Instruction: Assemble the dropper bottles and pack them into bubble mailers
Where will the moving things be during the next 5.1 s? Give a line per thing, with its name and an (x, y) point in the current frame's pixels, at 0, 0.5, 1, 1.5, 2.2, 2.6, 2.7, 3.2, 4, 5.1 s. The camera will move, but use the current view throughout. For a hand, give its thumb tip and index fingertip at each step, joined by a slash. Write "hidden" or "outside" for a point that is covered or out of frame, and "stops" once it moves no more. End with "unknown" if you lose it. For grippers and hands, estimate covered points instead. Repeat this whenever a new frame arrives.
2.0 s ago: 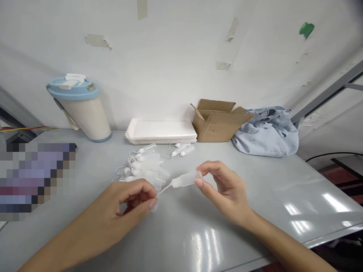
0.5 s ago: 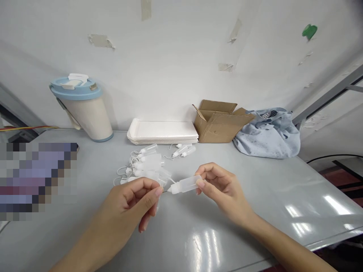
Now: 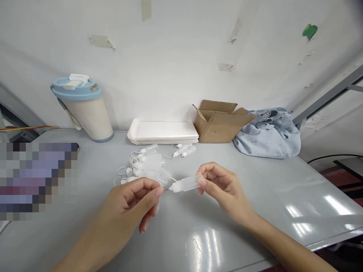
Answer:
translucent dropper bottle: (186, 184) (187, 185) (185, 186) (180, 189) (179, 188) (179, 190) (178, 191) (178, 190) (152, 160) (150, 160)
translucent dropper bottle: (188, 152) (188, 152) (188, 152) (188, 152) (188, 152) (188, 152) (188, 152) (188, 152) (188, 152) (190, 160)
left hand: (164, 189)/(159, 206) (165, 188)/(158, 208) (165, 188)/(159, 208) (161, 186)/(158, 205) (162, 185)/(157, 206) (161, 187)/(156, 210) (161, 188)/(155, 210) (158, 187)/(156, 206) (134, 168)/(125, 184) (132, 165)/(128, 170)
right hand: (198, 179)/(198, 181) (198, 180)/(199, 182) (195, 180)/(194, 184) (192, 190)/(190, 191) (190, 189)/(187, 188) (189, 190)/(187, 191) (188, 191)/(185, 192) (187, 190)/(185, 192) (188, 170)/(187, 154) (193, 163)/(189, 159)

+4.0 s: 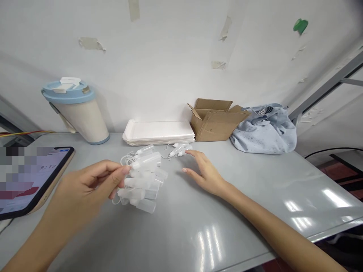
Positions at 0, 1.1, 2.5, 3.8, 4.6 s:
translucent dropper bottle: (185, 152) (185, 159) (181, 173) (178, 184) (180, 183)
left hand: (128, 169)/(119, 185) (126, 166)/(123, 172) (151, 188)/(152, 183) (154, 195)/(157, 198) (157, 201)/(160, 203)
right hand: (184, 169)/(183, 153) (189, 162)/(185, 158) (193, 167)/(187, 171) (188, 177)/(183, 182) (190, 173)/(184, 180)

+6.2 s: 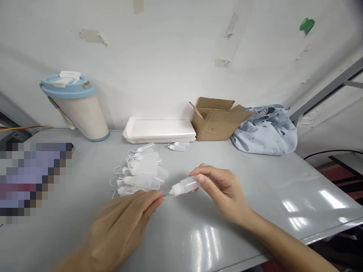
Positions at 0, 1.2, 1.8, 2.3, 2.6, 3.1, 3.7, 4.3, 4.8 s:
translucent dropper bottle: (185, 186) (182, 191) (179, 194) (183, 186) (180, 192) (179, 190) (142, 151) hidden hidden
translucent dropper bottle: (178, 148) (178, 148) (178, 148) (178, 148) (178, 148) (178, 148) (178, 148) (180, 161) (180, 168)
left hand: (154, 201)/(159, 196) (155, 203)/(160, 202) (156, 204)/(162, 205) (159, 198)/(161, 194) (155, 206)/(162, 207) (156, 200)/(160, 204) (123, 151)/(128, 152) (124, 149)/(130, 150) (145, 175)/(148, 164)
right hand: (197, 176)/(188, 181) (192, 181)/(182, 188) (190, 187)/(180, 190) (192, 175)/(187, 187) (188, 183)/(183, 194) (186, 184)/(179, 188) (179, 168)/(177, 152) (183, 166)/(184, 166) (189, 172)/(195, 176)

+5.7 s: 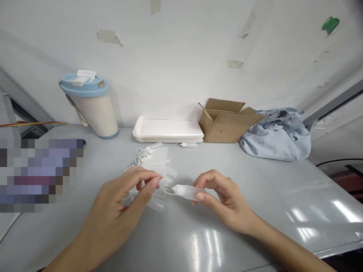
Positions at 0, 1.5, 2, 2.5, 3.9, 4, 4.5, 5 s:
translucent dropper bottle: (188, 192) (190, 195) (188, 196) (192, 203) (188, 197) (188, 195) (158, 160) (175, 166)
left hand: (158, 183)/(161, 185) (165, 190)/(166, 203) (168, 194)/(170, 204) (167, 201)/(165, 220) (166, 197)/(165, 213) (167, 196)/(166, 209) (141, 158)/(142, 157) (144, 159)/(144, 155)
right hand: (196, 194)/(197, 193) (197, 193)/(193, 194) (194, 194)/(191, 196) (200, 190)/(194, 203) (192, 209)/(190, 196) (191, 207)/(189, 192) (200, 162)/(199, 146) (191, 160)/(188, 146)

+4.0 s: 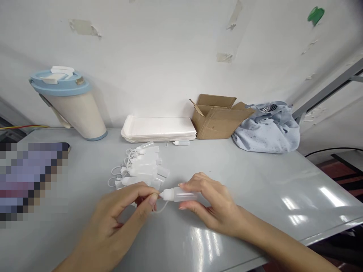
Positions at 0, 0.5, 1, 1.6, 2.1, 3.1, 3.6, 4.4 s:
translucent dropper bottle: (179, 195) (147, 160) (166, 165) stops
translucent dropper bottle: (182, 143) (182, 143) (182, 143) (185, 146) (195, 160) (187, 187) (182, 194) (182, 193)
left hand: (157, 198)/(157, 210) (129, 159)/(131, 158) (132, 160)/(133, 156) (138, 163)/(137, 159) (137, 167)/(137, 161) (155, 187)/(156, 189) (152, 186)/(155, 197) (152, 188)/(152, 205)
right hand: (181, 207)/(179, 192) (193, 160)/(191, 144) (185, 158)/(181, 144) (185, 156)/(183, 153) (194, 161)/(199, 163) (187, 194)/(186, 183) (186, 201)/(182, 191) (187, 201)/(183, 190)

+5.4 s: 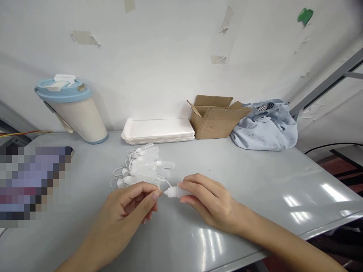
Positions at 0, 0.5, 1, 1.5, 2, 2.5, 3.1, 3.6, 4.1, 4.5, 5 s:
translucent dropper bottle: (180, 192) (180, 194) (180, 195) (182, 193) (187, 174) (180, 161) (177, 165) (177, 165) (177, 165) (177, 165) hidden
white bubble mailer: (158, 128) (158, 128) (158, 128) (158, 128) (158, 128) (158, 128) (158, 128) (154, 128) (153, 129) (149, 158) (192, 192)
left hand: (160, 191)/(159, 207) (163, 192)/(161, 209) (163, 193)/(163, 210) (161, 193)/(159, 211) (153, 182)/(154, 190) (147, 178)/(148, 182) (145, 174)/(147, 178) (135, 168)/(139, 170) (129, 158)/(135, 162) (120, 161)/(126, 158) (167, 201)/(164, 218)
right hand: (185, 199)/(178, 190) (185, 200)/(175, 192) (183, 202)/(175, 195) (185, 195)/(178, 189) (189, 177)/(185, 172) (189, 162)/(180, 155) (186, 143)/(182, 141) (179, 134)/(179, 129) (179, 132)/(180, 128) (207, 153)/(200, 157) (184, 207)/(177, 170)

